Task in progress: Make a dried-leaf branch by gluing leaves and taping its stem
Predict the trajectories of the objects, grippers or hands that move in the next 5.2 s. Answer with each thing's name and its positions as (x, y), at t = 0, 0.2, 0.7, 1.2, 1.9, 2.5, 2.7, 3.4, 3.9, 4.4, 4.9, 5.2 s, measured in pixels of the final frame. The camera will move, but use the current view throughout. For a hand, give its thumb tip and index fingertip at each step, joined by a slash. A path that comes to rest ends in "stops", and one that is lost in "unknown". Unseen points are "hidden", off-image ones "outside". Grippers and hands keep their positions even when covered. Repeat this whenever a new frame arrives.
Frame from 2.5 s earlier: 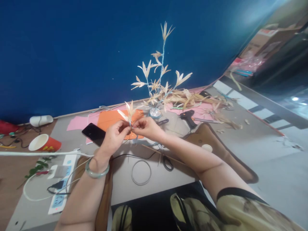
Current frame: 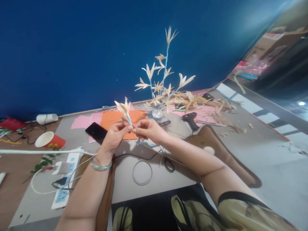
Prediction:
dried-leaf sprig on a wire stem: (128, 116) (128, 118) (132, 117) (127, 116) (132, 115) (131, 118) (130, 117) (135, 119) (134, 119) (131, 116) (136, 119) (133, 118)
light blue tape strip: (141, 142) (142, 142) (142, 142) (143, 143) (143, 143) (146, 142) (146, 142) (153, 141) (147, 143) (147, 144) (145, 141) (144, 142)
left hand: (133, 126)/(131, 128) (133, 127)/(129, 130) (132, 123)/(136, 126) (131, 125)/(129, 130) (132, 125)/(137, 124) (133, 125)/(133, 128) (133, 124)/(131, 126) (136, 127)/(136, 129) (136, 127)/(133, 127) (136, 126)/(131, 128) (139, 132)/(135, 133) (137, 128)/(132, 129)
right hand: (131, 130)/(135, 131) (131, 132)/(135, 132) (132, 131)/(136, 133) (130, 132)/(135, 132) (132, 130)/(138, 131) (133, 132)/(135, 132) (134, 129)/(137, 130) (135, 132)/(137, 131) (133, 133)/(136, 132) (133, 132)/(135, 133) (138, 135)/(138, 135) (134, 133)/(137, 132)

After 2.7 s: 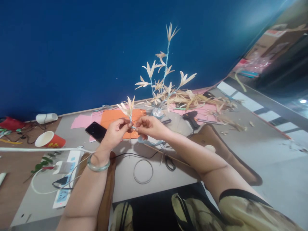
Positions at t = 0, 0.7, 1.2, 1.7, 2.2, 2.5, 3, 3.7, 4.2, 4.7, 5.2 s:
dried-leaf sprig on a wire stem: (130, 116) (135, 118) (135, 117) (132, 115) (137, 118) (134, 116) (129, 115) (131, 113) (131, 115) (134, 113) (134, 112)
light blue tape strip: (147, 141) (154, 140) (148, 141) (148, 143) (145, 140) (145, 140) (145, 141) (146, 142) (148, 141) stops
left hand: (134, 123)/(132, 125) (137, 126)/(137, 128) (137, 126)/(134, 126) (137, 125)/(132, 126) (140, 131)/(136, 132) (138, 127)/(133, 128) (136, 124)/(131, 126) (135, 124)/(135, 125) (136, 125)/(131, 126) (135, 122)/(135, 121) (135, 123)/(135, 125)
right hand: (134, 128)/(137, 129) (136, 131)/(138, 130) (134, 131)/(136, 131) (134, 131)/(136, 132) (139, 133)/(139, 134) (135, 132)/(138, 131) (132, 130)/(135, 132) (133, 127)/(136, 129) (132, 129)/(136, 131) (134, 128)/(137, 128) (133, 126)/(137, 128)

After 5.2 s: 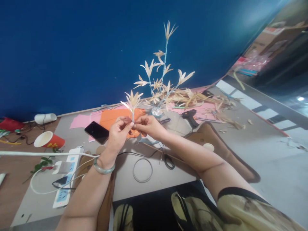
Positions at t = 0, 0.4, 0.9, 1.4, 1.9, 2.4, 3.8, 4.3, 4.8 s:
dried-leaf sprig on a wire stem: (133, 112) (125, 112) (128, 111) (126, 111) (122, 113) (132, 117) (134, 118) (130, 116) (126, 116)
left hand: (134, 123)/(133, 124) (134, 123)/(131, 125) (135, 122)/(136, 123) (131, 121)/(131, 124) (133, 123)/(127, 124) (138, 126)/(133, 128) (138, 129)/(133, 128) (135, 128)/(129, 127) (134, 129)/(129, 129)
right hand: (131, 126)/(136, 127) (131, 125)/(136, 128) (132, 125)/(135, 127) (131, 127)/(134, 127) (133, 126)/(136, 128) (138, 131)/(139, 133) (134, 133)/(134, 133) (133, 131)/(135, 132) (130, 131)/(134, 132)

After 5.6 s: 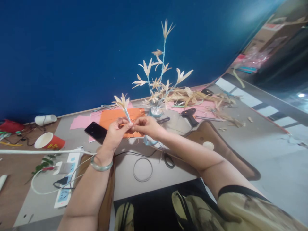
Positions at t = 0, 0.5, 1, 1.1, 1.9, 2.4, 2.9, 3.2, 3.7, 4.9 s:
dried-leaf sprig on a wire stem: (126, 112) (128, 111) (133, 110) (133, 110) (129, 111) (126, 112) (127, 112) (129, 111) (127, 111) (126, 111)

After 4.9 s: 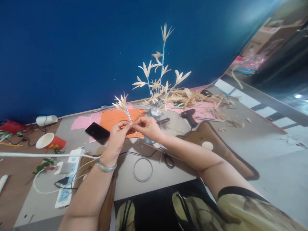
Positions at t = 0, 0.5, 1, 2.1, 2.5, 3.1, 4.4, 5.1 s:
light blue tape strip: (149, 141) (151, 141) (154, 137) (153, 133) (152, 134) (147, 131) (142, 135) (142, 137)
small dried leaf cluster: hidden hidden hidden hidden (218, 101) (164, 119) (138, 118) (138, 118)
left hand: (134, 122)/(132, 125) (134, 123)/(132, 125) (137, 126)/(134, 126) (137, 127)/(133, 126) (136, 127)/(132, 125) (135, 125)/(133, 125) (137, 125)/(136, 127) (139, 128)/(139, 128)
right hand: (133, 126)/(135, 128) (135, 127)/(135, 129) (142, 127)/(141, 126) unknown

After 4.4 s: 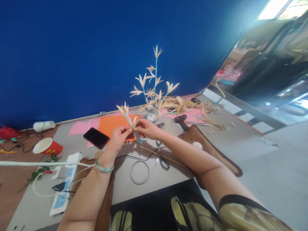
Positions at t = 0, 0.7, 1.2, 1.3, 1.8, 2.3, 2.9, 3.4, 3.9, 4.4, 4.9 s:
dried-leaf sprig on a wire stem: (128, 118) (129, 120) (130, 120) (130, 120) (130, 119) (131, 120) (134, 122) (132, 120) stops
light blue tape strip: (139, 138) (138, 140) (138, 140) (138, 141) (138, 139) (137, 143) (144, 144) (143, 138) (147, 144) (149, 143) (149, 142)
left hand: (135, 129)/(133, 131) (136, 131)/(136, 132) (137, 133)/(135, 133) (137, 133)/(135, 133) (136, 133)/(135, 132) (136, 133)/(136, 131) (137, 137)/(138, 135) (135, 134)/(135, 131) (133, 131)/(134, 127) (138, 133)/(138, 131) (137, 132)/(136, 130)
right hand: (133, 129)/(136, 128) (134, 130)/(137, 129) (136, 134)/(135, 133) (137, 135)/(134, 134) (135, 134)/(137, 135) (137, 138)/(138, 134) (136, 134)/(136, 140) (139, 134)/(140, 135) (137, 134)/(135, 135) stops

